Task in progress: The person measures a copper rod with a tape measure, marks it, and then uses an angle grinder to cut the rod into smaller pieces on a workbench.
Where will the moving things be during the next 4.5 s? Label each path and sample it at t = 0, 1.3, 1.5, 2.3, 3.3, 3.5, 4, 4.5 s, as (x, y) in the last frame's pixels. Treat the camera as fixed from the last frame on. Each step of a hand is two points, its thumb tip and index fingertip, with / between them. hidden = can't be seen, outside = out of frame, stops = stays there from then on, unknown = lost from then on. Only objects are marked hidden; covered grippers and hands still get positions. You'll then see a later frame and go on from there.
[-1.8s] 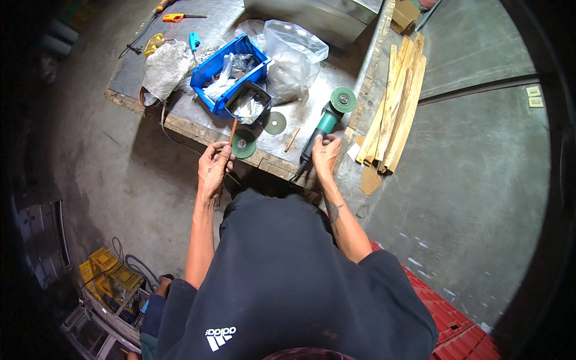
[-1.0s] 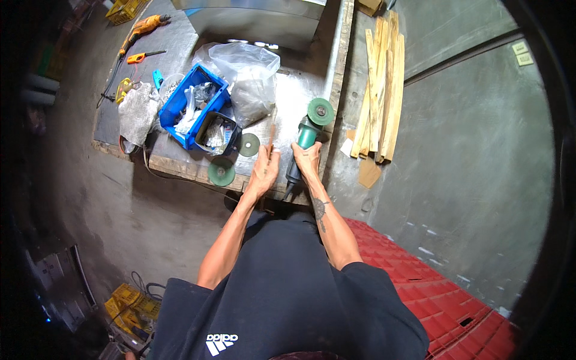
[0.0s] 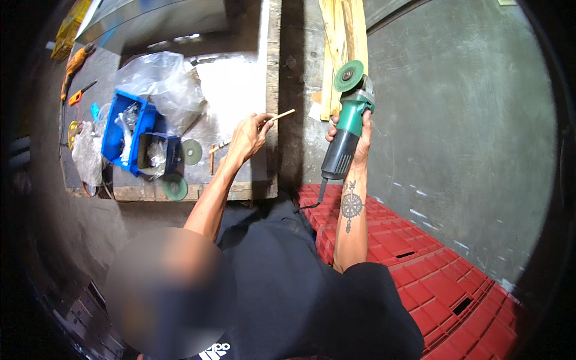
green and black angle grinder: (348, 124) (325, 159) (322, 157) (320, 157) stops
long copper rod with fitting: (252, 129) (259, 119) stops
right hand: (373, 115)/(344, 111) (335, 146)/(320, 151) (330, 143)/(322, 147) (322, 140)/(321, 139) (321, 142)/(318, 143) stops

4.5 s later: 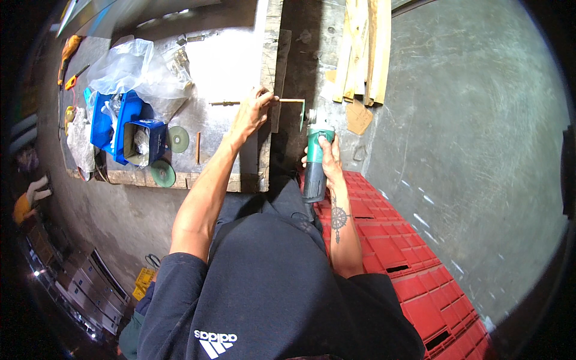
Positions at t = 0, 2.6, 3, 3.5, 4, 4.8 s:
green and black angle grinder: (316, 152) (323, 153) (323, 148) stops
right hand: (322, 137)/(322, 133) (327, 141)/(333, 132) (327, 135)/(334, 125) (321, 133)/(350, 118) stops

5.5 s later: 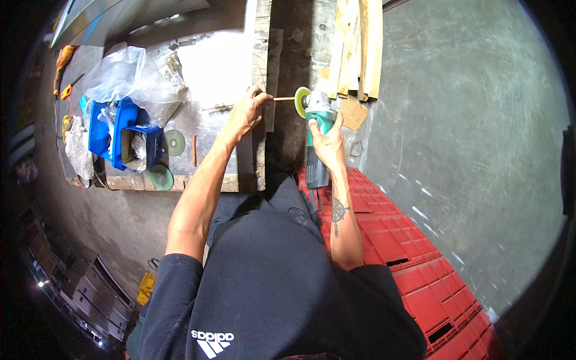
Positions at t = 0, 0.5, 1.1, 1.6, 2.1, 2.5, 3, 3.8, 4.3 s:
long copper rod with fitting: (248, 103) (247, 102) (247, 101) (248, 103) (245, 103) (244, 106) (245, 105) (227, 109) (222, 106)
left hand: (256, 112)/(270, 98) (254, 111)/(268, 96) (253, 109)/(267, 95) (254, 110)/(267, 96) (250, 105)/(261, 96) (249, 107)/(260, 99) (250, 108)/(264, 98) (239, 92)/(241, 89) (217, 90)/(222, 86)
right hand: (312, 122)/(341, 111) (312, 124)/(340, 113) (311, 123)/(339, 113) (316, 130)/(345, 119) (311, 131)/(340, 117) (319, 122)/(329, 117) (311, 125)/(333, 116) (319, 133)/(335, 124) (317, 134)/(335, 126)

